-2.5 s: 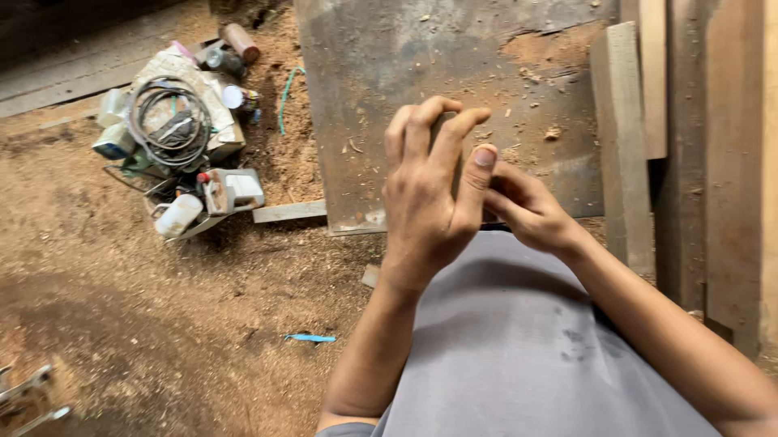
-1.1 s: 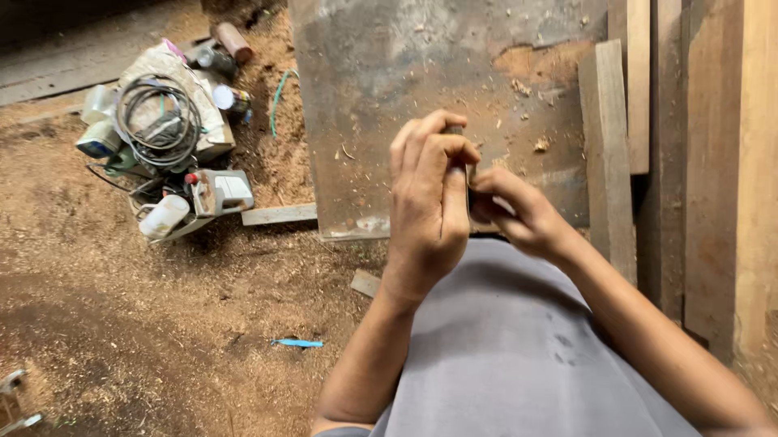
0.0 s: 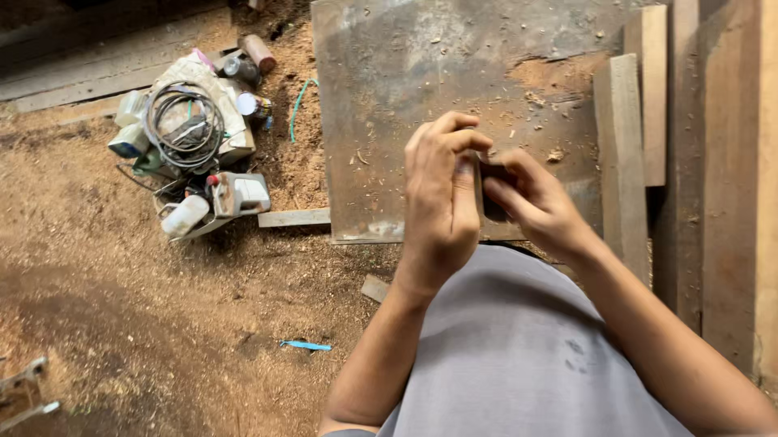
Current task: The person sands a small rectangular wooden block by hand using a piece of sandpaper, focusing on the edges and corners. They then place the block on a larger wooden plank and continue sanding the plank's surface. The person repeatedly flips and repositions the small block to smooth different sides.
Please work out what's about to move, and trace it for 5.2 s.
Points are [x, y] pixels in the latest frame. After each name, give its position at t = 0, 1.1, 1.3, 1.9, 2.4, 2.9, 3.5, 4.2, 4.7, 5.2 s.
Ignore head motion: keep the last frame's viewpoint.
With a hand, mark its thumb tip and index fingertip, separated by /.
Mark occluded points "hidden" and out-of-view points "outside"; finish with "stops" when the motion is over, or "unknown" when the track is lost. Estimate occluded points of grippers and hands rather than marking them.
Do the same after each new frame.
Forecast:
long tapered wooden block: [478, 185] [460, 185] [457, 185] [467, 190] [473, 194] [470, 227] [484, 195] [496, 190] [490, 183] [485, 180]
piece of dark sandpaper: [491, 188] [478, 175] [473, 179] [483, 175] [499, 173] [503, 223] [505, 189] [515, 191] [507, 187] [505, 187]
left hand: [466, 160]/[482, 141] [437, 163]/[454, 146] [432, 163]/[450, 149] [444, 171]/[463, 142] [461, 169]/[475, 116] [467, 176]/[494, 142] [479, 156]/[479, 156] [492, 149]/[487, 147] [482, 144]/[479, 146] [475, 141]/[468, 146]
right hand: [493, 184]/[487, 175] [476, 190]/[476, 184] [480, 212]/[478, 202] [486, 179]/[477, 170] [492, 195]/[488, 185] [501, 257]/[511, 230] [481, 221]/[500, 134] [474, 225]/[493, 127] [472, 229]/[490, 126] [469, 222]/[495, 129]

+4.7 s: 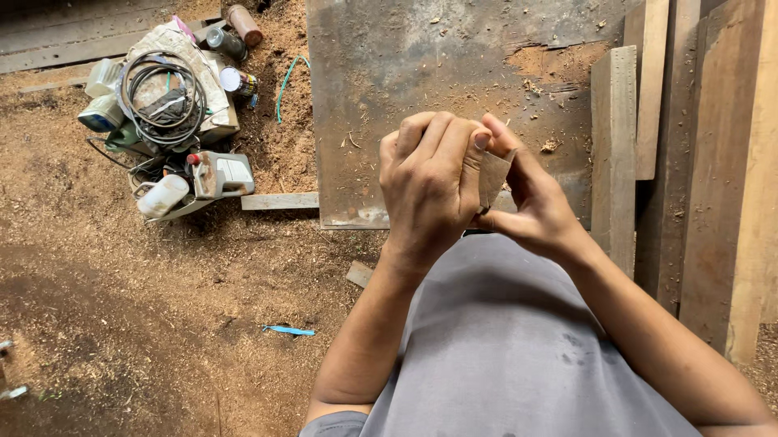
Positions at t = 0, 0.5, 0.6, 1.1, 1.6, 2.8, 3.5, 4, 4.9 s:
long tapered wooden block: [490, 175] [485, 171] [487, 169] [484, 169] [469, 174] [460, 172] [453, 177] [448, 167] [436, 173]
piece of dark sandpaper: [504, 180] [502, 179] [504, 180] [498, 180] [491, 171] [473, 184] [466, 192] [470, 177] [457, 183]
left hand: [484, 133]/[480, 136] [477, 130]/[469, 136] [484, 131]/[475, 131] [476, 129]/[471, 130] [452, 133]/[455, 137] [445, 127]/[446, 133] [438, 130]/[439, 142] [427, 117]/[437, 133] [429, 126]/[435, 131]
right hand: [467, 222]/[490, 117] [464, 214]/[495, 119] [459, 200]/[488, 112] [461, 211]/[489, 116] [476, 217]/[490, 98] [462, 232]/[485, 116] [455, 239]/[474, 132] [445, 205]/[480, 110] [459, 229]/[461, 128]

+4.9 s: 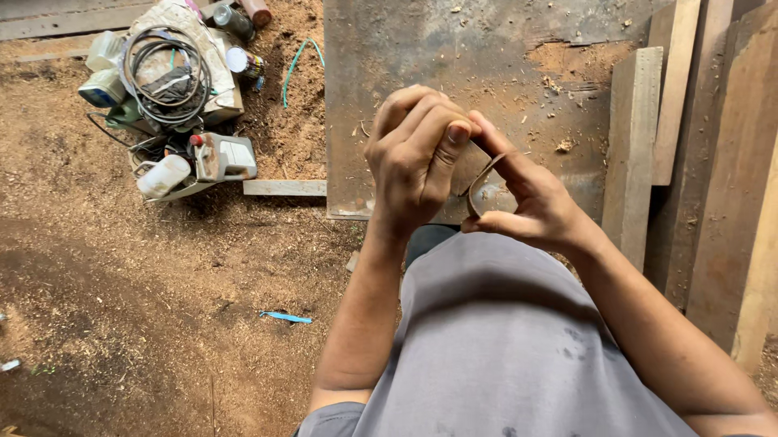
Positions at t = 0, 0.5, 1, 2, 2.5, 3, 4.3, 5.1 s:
long tapered wooden block: [466, 168] [474, 162] [479, 171] [496, 193] [489, 179] [515, 182] [456, 141] [439, 145]
piece of dark sandpaper: [479, 181] [488, 178] [497, 177] [517, 182] [514, 182] [534, 169] [484, 161] [461, 162]
left hand: [465, 119]/[467, 126] [470, 115]/[476, 123] [473, 122]/[481, 132] [485, 153]/[493, 154] [471, 137]/[480, 142] [504, 137]/[501, 137] [448, 113]/[456, 105] [430, 165]/[437, 104]
right hand: [477, 227]/[487, 125] [477, 211]/[494, 122] [479, 215]/[505, 108] [496, 253]/[491, 133] [541, 226]/[493, 126] [578, 135]/[481, 132] [442, 198]/[465, 113] [418, 172]/[456, 89]

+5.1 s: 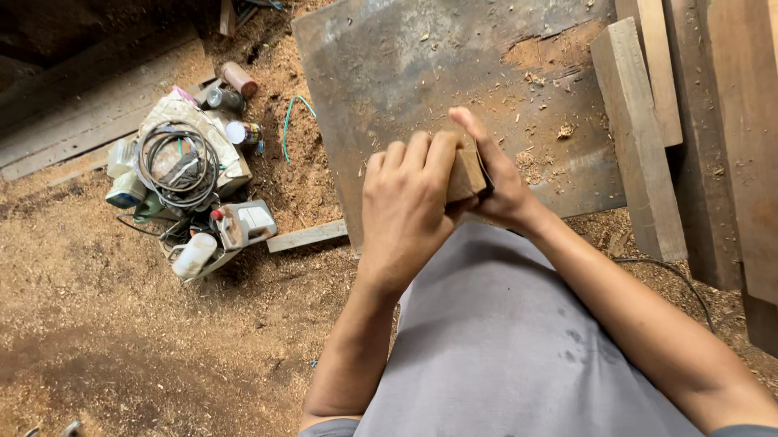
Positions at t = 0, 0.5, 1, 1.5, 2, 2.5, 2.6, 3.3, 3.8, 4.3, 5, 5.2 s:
long tapered wooden block: [462, 172] [462, 187] [496, 159] [494, 156] [512, 153] [517, 152] [513, 153] [511, 153] [509, 154] [501, 157] [551, 151] [548, 153]
piece of dark sandpaper: [485, 180] [473, 193] [466, 189] [424, 199] [478, 167] [491, 158] [486, 158] [499, 152] [460, 171] [462, 179] [499, 173] [496, 174]
left hand: [461, 195]/[455, 141] [464, 215]/[441, 173] [429, 214]/[410, 186] [401, 205]/[403, 184] [442, 195]/[444, 170] [458, 186]/[463, 161] [459, 185]/[464, 161] [467, 187]/[462, 159] [441, 192]/[442, 167] [445, 182]/[450, 165] [481, 182]/[490, 155] [473, 187]/[481, 154]
right hand: [444, 198]/[462, 114] [443, 213]/[452, 163] [468, 204]/[448, 164] [438, 209]/[420, 185] [483, 181]/[478, 179] [493, 171]/[486, 166] [484, 172]/[481, 166] [494, 164]/[491, 160] [464, 185]/[463, 178] [478, 182]/[460, 169] [516, 177]/[507, 170] [510, 182]/[504, 171]

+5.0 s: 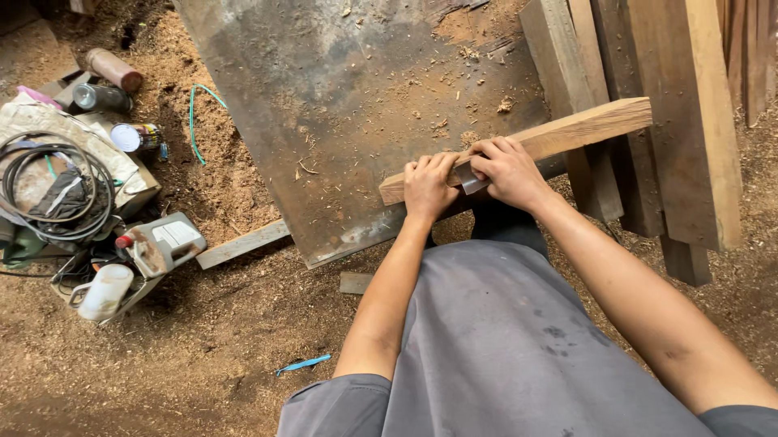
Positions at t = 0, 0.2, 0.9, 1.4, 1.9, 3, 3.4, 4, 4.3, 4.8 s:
long tapered wooden block: [520, 147] [518, 149] [516, 154] [533, 147] [541, 139] [553, 134] [559, 131] [550, 138] [518, 144] [521, 143]
piece of dark sandpaper: [472, 176] [468, 178] [452, 186] [475, 179] [510, 159] [504, 165] [517, 157] [493, 166] stops
left hand: [450, 183]/[457, 155] [443, 190]/[447, 156] [426, 204]/[425, 177] [435, 200]/[438, 172] [481, 178]/[480, 145] [471, 179]/[473, 154] [471, 177]/[476, 154] [463, 182]/[466, 160] [439, 188]/[441, 165] [443, 190]/[441, 165]
right hand: [489, 178]/[481, 173] [484, 185]/[477, 175] [458, 203]/[441, 160] [484, 197]/[466, 156] [521, 179]/[504, 135] [516, 183]/[496, 140] [529, 177]/[508, 132] [504, 178]/[488, 147] [493, 182]/[478, 149] [495, 176]/[484, 148]

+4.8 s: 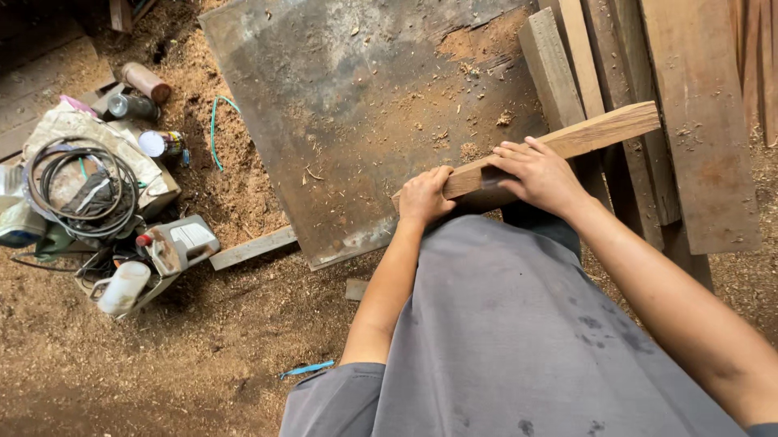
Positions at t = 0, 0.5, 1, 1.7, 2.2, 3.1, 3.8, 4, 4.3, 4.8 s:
piece of dark sandpaper: [495, 176] [473, 166] [470, 159] [474, 159] [489, 162] [491, 160] [516, 153] [503, 159] [533, 144] [526, 141]
left hand: [451, 198]/[450, 173] [456, 187]/[449, 166] [452, 177]/[448, 162] [456, 180]/[451, 163] [450, 190]/[455, 163] [447, 191]/[444, 166] [458, 192]/[461, 159] [459, 189]/[463, 159] [462, 185]/[469, 155] [503, 172]/[494, 146]
right hand: [502, 186]/[491, 158] [483, 176]/[471, 146] [481, 179]/[462, 165] [484, 178]/[468, 167] [491, 182]/[488, 170] [500, 175]/[498, 168] [516, 179]/[504, 173] [496, 183]/[487, 177] [518, 171]/[511, 166] [520, 166]/[511, 157]

